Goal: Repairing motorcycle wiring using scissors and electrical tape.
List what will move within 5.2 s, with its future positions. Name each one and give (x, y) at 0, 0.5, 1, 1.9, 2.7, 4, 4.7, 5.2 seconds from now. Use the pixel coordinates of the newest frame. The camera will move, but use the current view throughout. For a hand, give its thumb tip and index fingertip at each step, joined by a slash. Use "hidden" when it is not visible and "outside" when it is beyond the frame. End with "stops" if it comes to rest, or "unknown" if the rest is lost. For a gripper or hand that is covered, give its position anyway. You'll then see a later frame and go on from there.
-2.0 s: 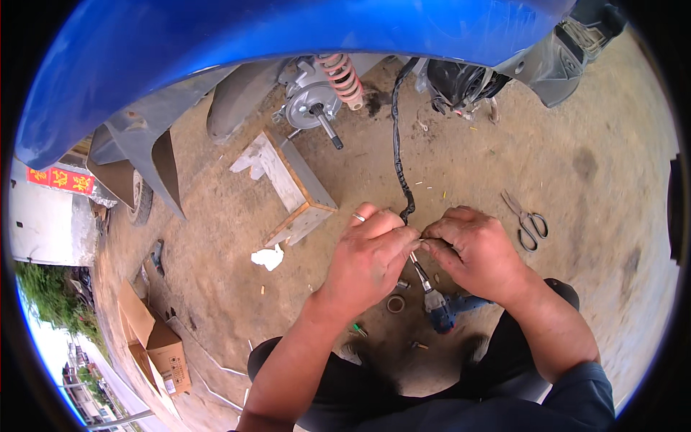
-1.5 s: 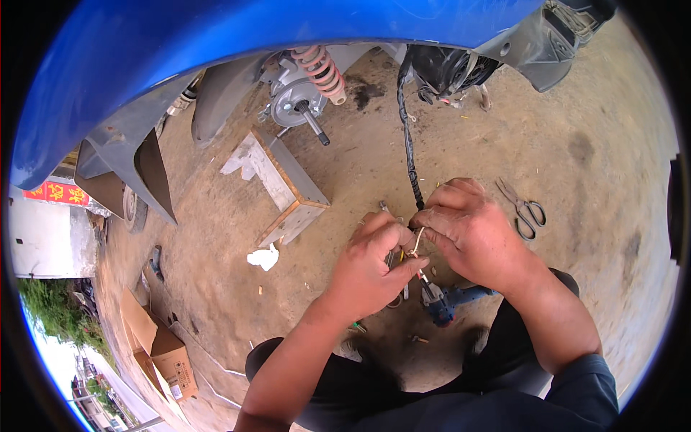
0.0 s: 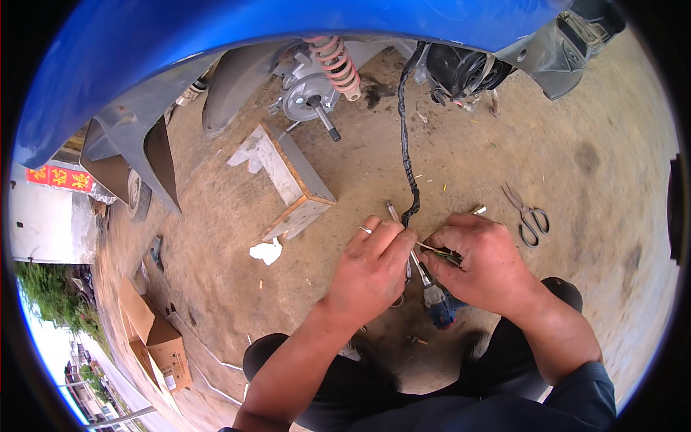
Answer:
black-wrapped wiring harness with coloured wires: (413, 186) (399, 188) (394, 185) (339, 166) (316, 156) (396, 153) (395, 158) (399, 153)
roll of black electrical tape: (397, 301) (397, 301) (397, 301) (397, 301) (379, 285) (429, 213) (425, 213) (418, 206)
left hand: (398, 250)/(412, 235) (388, 260)/(383, 260) (382, 242)/(381, 257) (328, 201)/(334, 210) (305, 192)/(312, 189) (371, 225)/(386, 226) (363, 216)/(378, 226) (372, 237)/(368, 229)
right hand: (435, 257)/(436, 247) (409, 286)/(408, 274) (389, 284)/(387, 265) (407, 254)/(410, 244) (387, 297)/(387, 289) (456, 238)/(402, 184) (449, 239)/(397, 185) (432, 231)/(398, 179)

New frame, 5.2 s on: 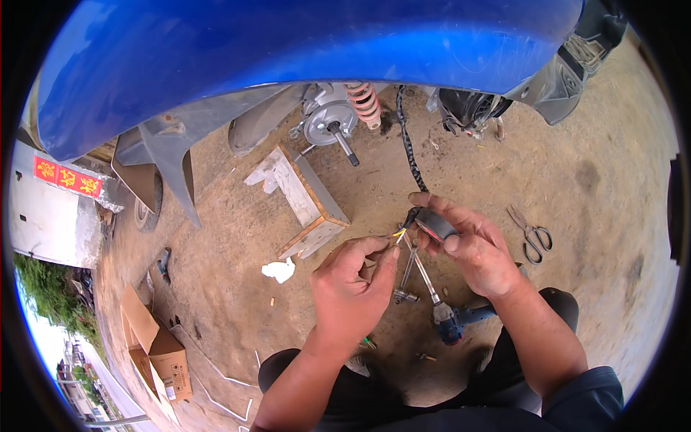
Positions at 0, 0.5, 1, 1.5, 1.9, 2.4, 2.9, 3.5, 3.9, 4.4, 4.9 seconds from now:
black-wrapped wiring harness with coloured wires: (418, 178) (422, 183) (415, 182) (418, 194) (414, 192) (413, 193) (428, 190) (424, 193) (408, 189) (406, 192) (402, 193)
roll of black electrical tape: (434, 226) (424, 239) (431, 236) (433, 240) (430, 239) (431, 242) (433, 248) (436, 249) (445, 261) (416, 252) (413, 260)
left hand: (393, 253)/(389, 246) (390, 248)/(389, 246) (409, 253)/(402, 239) (406, 256)/(402, 248) (402, 251)/(398, 243) (403, 255)/(399, 243) (401, 260)/(401, 243) (413, 258)/(411, 250) (396, 252)/(394, 241) (389, 253)/(387, 247) (388, 258)/(379, 251)
right hand: (448, 246)/(417, 202) (432, 262)/(416, 207) (421, 268)/(430, 210) (430, 270)/(436, 216) (422, 274)/(431, 215) (424, 275)/(435, 220) (425, 275)/(425, 226) (418, 269)/(424, 233) (428, 260)/(429, 251) (406, 240)/(400, 246) (400, 242)/(393, 242)

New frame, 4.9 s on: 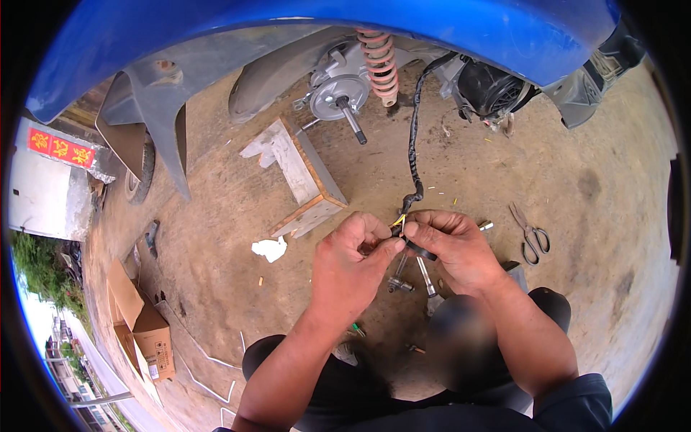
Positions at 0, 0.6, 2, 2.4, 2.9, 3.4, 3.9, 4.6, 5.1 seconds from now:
black-wrapped wiring harness with coloured wires: (416, 176) (421, 177) (426, 185) (421, 184) (418, 184) (422, 191) (413, 183) (415, 184) (406, 180)
roll of black electrical tape: (421, 248) (433, 251) (442, 256) (447, 258) (455, 240) (445, 242) (448, 235) (448, 239) (449, 232)
left hand: (395, 245)/(385, 236) (405, 237)/(400, 224) (403, 245)/(404, 240) (415, 244)/(413, 237) (422, 247)/(415, 233) (411, 249)/(409, 247) (420, 244)/(416, 239) (416, 244)/(416, 245) (420, 239)/(418, 238)
right hand: (410, 229)/(402, 228) (412, 241)/(413, 236) (423, 248)/(417, 243) (429, 248)/(423, 242) (429, 254)/(427, 239) (432, 258)/(442, 226) (440, 251)/(447, 225) (439, 254)/(450, 228) (444, 247)/(453, 225)

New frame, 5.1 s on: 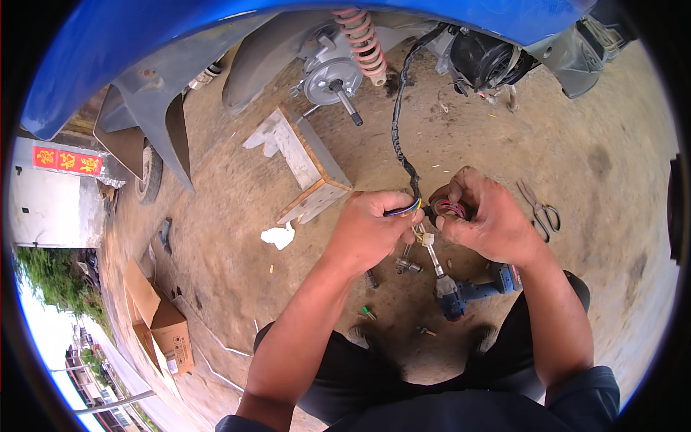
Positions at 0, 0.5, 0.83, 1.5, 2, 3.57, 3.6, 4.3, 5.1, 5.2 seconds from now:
black-wrapped wiring harness with coloured wires: (402, 158) (402, 155) (418, 153) (410, 160) (412, 154) (386, 144) (387, 142) (393, 145) (393, 150) (392, 150)
roll of black electrical tape: (448, 210) (455, 208) (465, 208) (457, 209) (461, 210) (443, 224) (443, 225) (454, 258) stops
left hand: (419, 218)/(418, 217) (426, 208)/(422, 210) (432, 205)/(435, 206) (433, 209)/(430, 209) (427, 201)/(434, 206) (408, 189)/(399, 196) (408, 186)/(404, 194) (411, 192)/(422, 199) (393, 190)/(411, 168) (387, 187)/(406, 167)
right hand: (444, 225)/(453, 202) (443, 221)/(449, 204) (450, 216)/(460, 201) (449, 223)/(450, 202) (451, 223)/(458, 204) (418, 251)/(430, 244) (428, 244)/(440, 237) (424, 181)/(434, 182) (427, 202)/(435, 197) (422, 205)/(427, 200)

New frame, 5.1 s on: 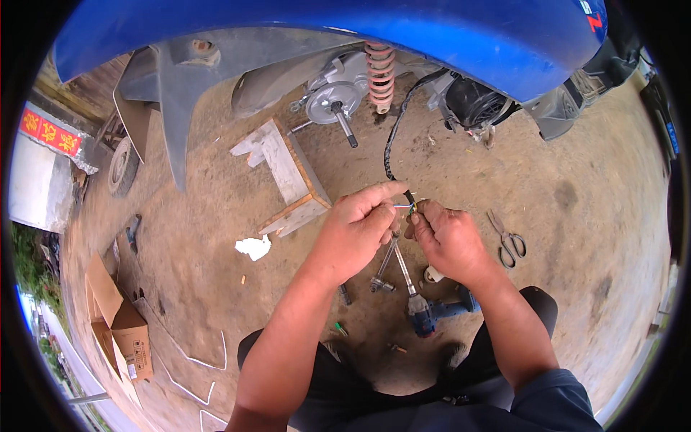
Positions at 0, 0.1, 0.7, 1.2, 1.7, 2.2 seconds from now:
black-wrapped wiring harness with coloured wires: (390, 174) (389, 174) (400, 173) (400, 171) (408, 170) (398, 165)
left hand: (390, 209)/(405, 191) (385, 206)/(401, 190) (384, 223)/(394, 209) (388, 223)/(395, 216) (391, 219)/(397, 215) (413, 212)/(423, 207)
right hand: (414, 223)/(422, 219) (410, 225)/(414, 221) (414, 215)/(408, 218) (421, 223)/(408, 217) (433, 251)/(418, 234) (423, 253)/(417, 230)

